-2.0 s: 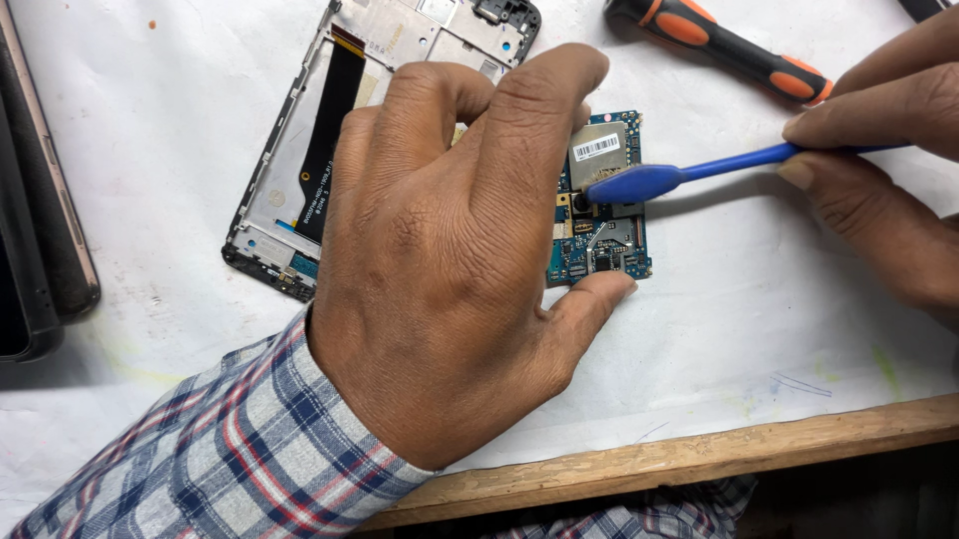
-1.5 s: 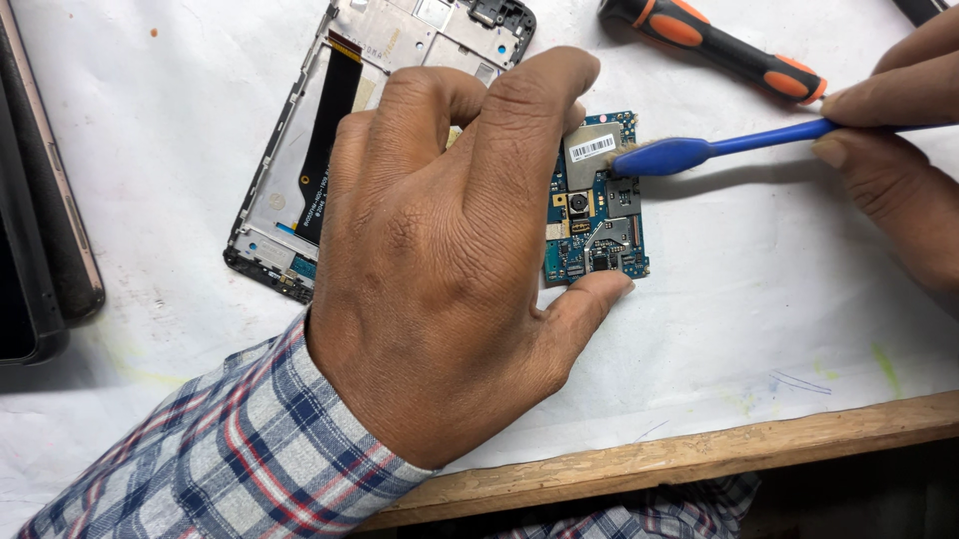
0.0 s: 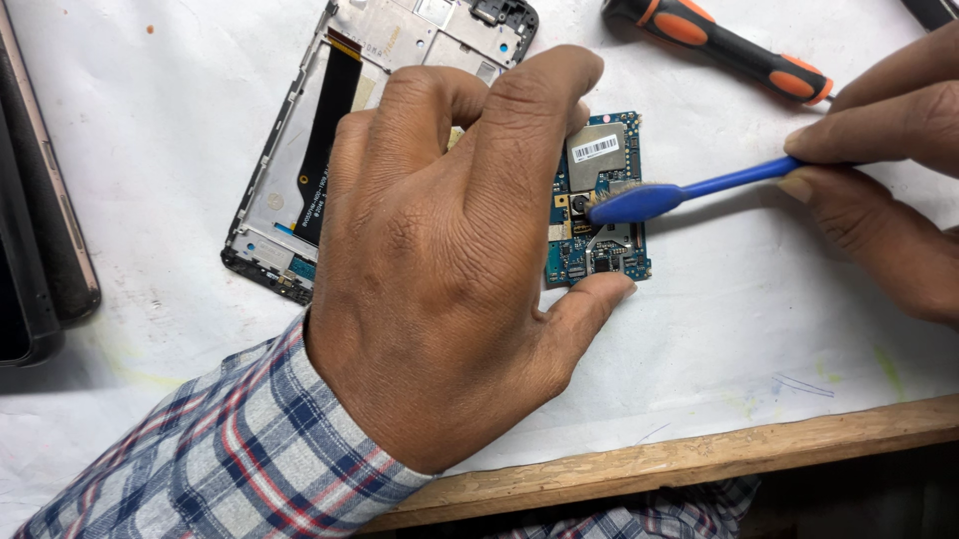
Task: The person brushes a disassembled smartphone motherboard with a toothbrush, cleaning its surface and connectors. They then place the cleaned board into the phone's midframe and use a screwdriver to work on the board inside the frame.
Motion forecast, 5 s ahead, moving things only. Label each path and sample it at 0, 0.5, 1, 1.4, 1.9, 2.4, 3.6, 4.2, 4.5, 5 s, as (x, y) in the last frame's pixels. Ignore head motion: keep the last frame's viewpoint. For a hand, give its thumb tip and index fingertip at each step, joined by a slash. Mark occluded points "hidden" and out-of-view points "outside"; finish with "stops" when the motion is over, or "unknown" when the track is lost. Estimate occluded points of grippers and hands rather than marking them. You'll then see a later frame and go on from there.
blue toothbrush: (788, 165) (806, 134) (831, 142) (785, 152) (811, 185) (777, 180) (765, 129) (825, 142) (819, 164) (895, 55)
left hand: (626, 288)/(596, 54) (626, 290)/(596, 55) (625, 290)/(595, 56) (622, 290)/(590, 57) (625, 295)/(592, 59) (618, 297)/(588, 63) (608, 303)/(583, 64) (611, 309)/(583, 70) (613, 310)/(584, 70) (566, 295)/(612, 75)
right hand: (800, 191)/(810, 141) (826, 161)/(835, 126) (817, 155)/(829, 120) (799, 180)/(810, 133) (829, 197)/(841, 153) (798, 203)/(811, 150) (784, 155)/(794, 120) (841, 161)/(847, 131) (821, 163)/(833, 135) (868, 110)/(877, 97)

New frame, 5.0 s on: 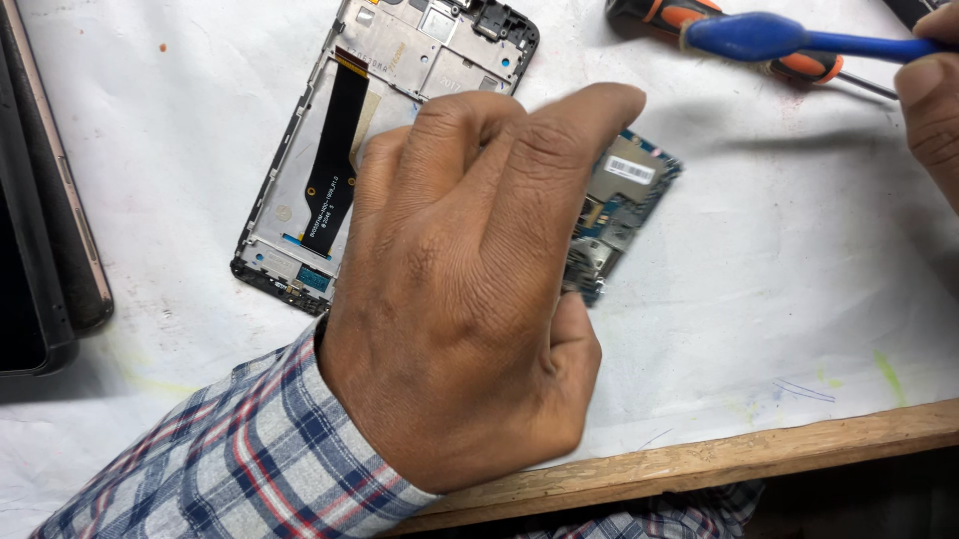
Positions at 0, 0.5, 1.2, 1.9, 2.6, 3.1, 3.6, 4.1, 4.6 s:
blue smartphone motherboard: (602, 213) (579, 219) (578, 227) (579, 228) (580, 238) (580, 252) (581, 228) (586, 235) (591, 234)
blue toothbrush: (914, 51) (894, 77) (811, 142) (807, 147) (806, 124) (939, 79) (892, 92) (809, 142) (769, 152)
left hand: (577, 300)/(621, 78) (556, 279)/(607, 83) (589, 275)/(601, 78) (588, 273)/(603, 76) (595, 281)/(593, 89) (625, 302)/(609, 86) (622, 335)/(642, 74) (586, 322)/(600, 56) (600, 323)/(598, 55)
right hand: (887, 107)/(895, 94) (884, 107)/(897, 88) (807, 163)/(826, 121) (802, 160)/(820, 129) (808, 153)/(827, 110) (940, 77)/(898, 67) (855, 109)/(823, 96) (812, 166)/(812, 143) (775, 174)/(776, 135)

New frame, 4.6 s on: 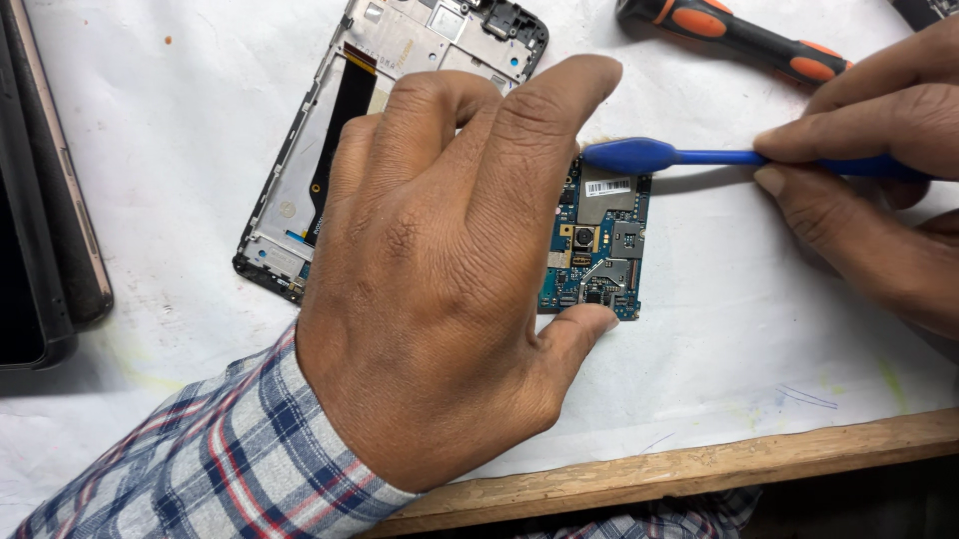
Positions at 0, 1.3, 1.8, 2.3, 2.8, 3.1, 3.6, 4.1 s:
blue smartphone motherboard: (593, 237) (600, 234) (600, 235) (598, 236) (601, 234) (608, 215) stops
blue toothbrush: (772, 157) (771, 183) (740, 236) (736, 236) (747, 279) (777, 234) (833, 214) (762, 234)
left hand: (601, 326)/(605, 56) (576, 324)/(610, 71) (554, 299)/(607, 87) (531, 286)/(597, 127) (539, 291)/(591, 131) (578, 296)/(593, 119) (591, 309)/(595, 129) (593, 307)/(604, 104)
right hand: (777, 179)/(779, 140) (783, 212)/(786, 170) (755, 253)/(751, 219) (754, 255)/(746, 218) (760, 292)/(754, 257) (801, 259)/(804, 212) (863, 238)/(866, 209) (784, 263)/(787, 213)

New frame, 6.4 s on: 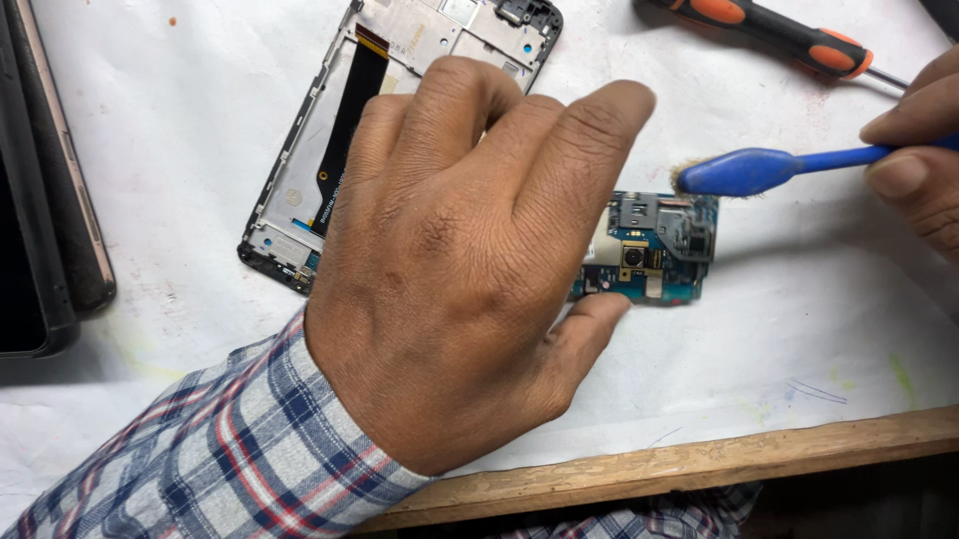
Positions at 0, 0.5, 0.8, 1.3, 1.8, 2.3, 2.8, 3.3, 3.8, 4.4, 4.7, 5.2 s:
blue smartphone motherboard: (632, 247) (618, 214) (616, 212) (615, 210) (616, 212) (614, 212) (617, 211) (614, 212) (611, 214) (603, 239) (606, 260) (611, 277)
blue toothbrush: (895, 153) (875, 171) (833, 184) (807, 192) (864, 191) (794, 195) (859, 185) (841, 155) (880, 106) (802, 160) (841, 205) (847, 217)
left hand: (610, 302)/(636, 84) (586, 271)/(605, 64) (582, 269)/(612, 62) (582, 274)/(608, 77) (588, 276)/(604, 79) (583, 274)/(607, 88) (584, 277)/(611, 81) (586, 274)/(608, 84) (582, 273)/(607, 83) (568, 308)/(590, 107) (568, 342)/(592, 145) (579, 355)/(600, 170)
right hand: (863, 169)/(891, 148) (858, 183)/(872, 160) (793, 201)/(804, 160) (812, 206)/(819, 178) (858, 193)/(868, 181) (805, 218)/(816, 187) (862, 186)/(876, 174) (805, 177)/(832, 153) (843, 140)/(858, 112) (807, 172)/(818, 124) (851, 196)/(858, 192) (804, 227)/(828, 244)

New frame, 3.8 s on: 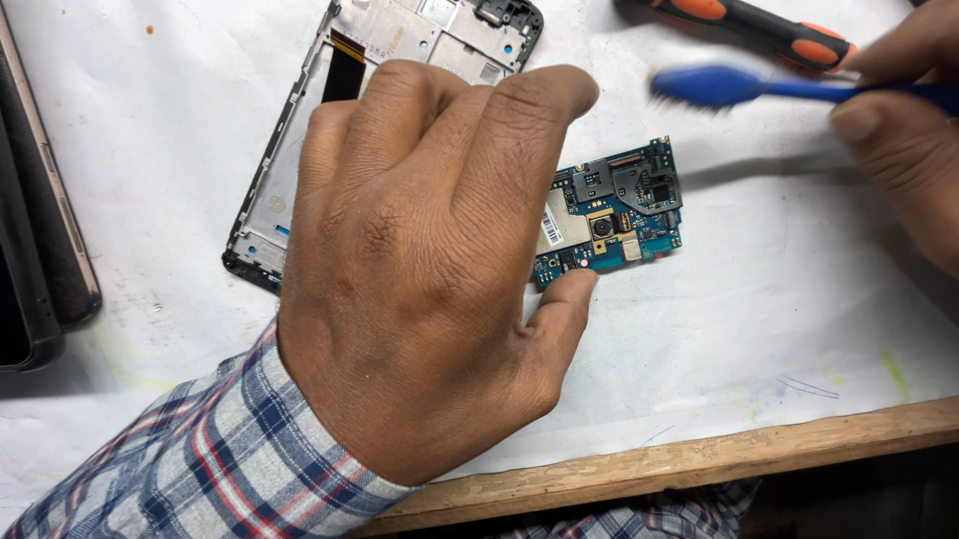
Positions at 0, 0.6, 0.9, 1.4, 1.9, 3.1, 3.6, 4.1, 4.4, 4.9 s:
blue smartphone motherboard: (601, 211) (593, 236) (597, 258) (603, 275) (604, 264) (598, 257) (637, 232) (658, 259) (654, 239) (646, 234)
blue toothbrush: (872, 96) (793, 153) (835, 196) (841, 208) (801, 181) (726, 161) (763, 159) (763, 214) (818, 173) (790, 228)
left hand: (574, 271)/(592, 80) (561, 306)/(576, 104) (562, 340)/(579, 143) (573, 353)/(588, 167) (553, 334)/(593, 148) (589, 357)/(586, 170) (641, 341)/(584, 129) (681, 369)/(633, 151) (687, 359)/(614, 129) (675, 369)/(552, 80)
right hand: (836, 131)/(850, 103) (799, 164)/(809, 116) (845, 187)/(851, 183) (799, 219)/(824, 236) (810, 208)/(823, 165) (735, 198)/(722, 126) (771, 191)/(750, 138) (738, 260)/(708, 261) (826, 202)/(730, 214) (770, 244)/(719, 218)

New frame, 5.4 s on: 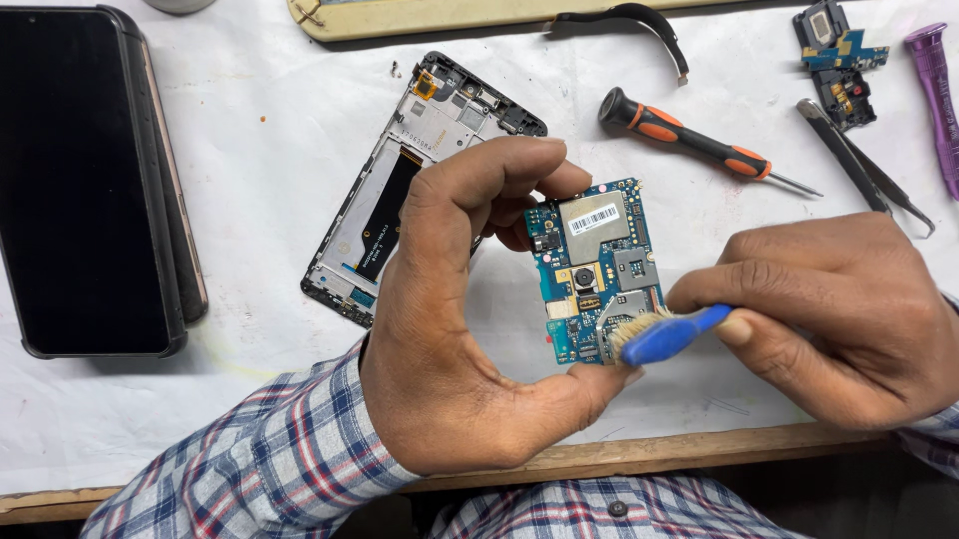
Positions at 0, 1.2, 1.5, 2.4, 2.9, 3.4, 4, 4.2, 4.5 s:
blue smartphone motherboard: (598, 275) (596, 273) (608, 294) (628, 290) (646, 231) (695, 195) (652, 247) (649, 270) (636, 269)
blue toothbrush: (734, 311) (702, 312) (712, 269) (735, 314) (776, 298) (886, 263) (787, 223) (769, 238) (805, 219)
left hand: (614, 373)/(534, 152) (612, 360)/(549, 150) (608, 372)/(563, 181) (625, 375)/(628, 247) (509, 271)/(476, 145) (538, 272)/(520, 138) (639, 364)/(603, 165) (637, 384)/(618, 176) (626, 382)/(613, 171)
right hand: (726, 323)/(688, 295) (700, 322)/(668, 280) (698, 280)/(678, 241) (665, 353)/(670, 292) (705, 277)/(704, 227) (746, 247)/(763, 213) (716, 277)/(707, 281) (706, 297)/(692, 301) (805, 217)/(747, 202)

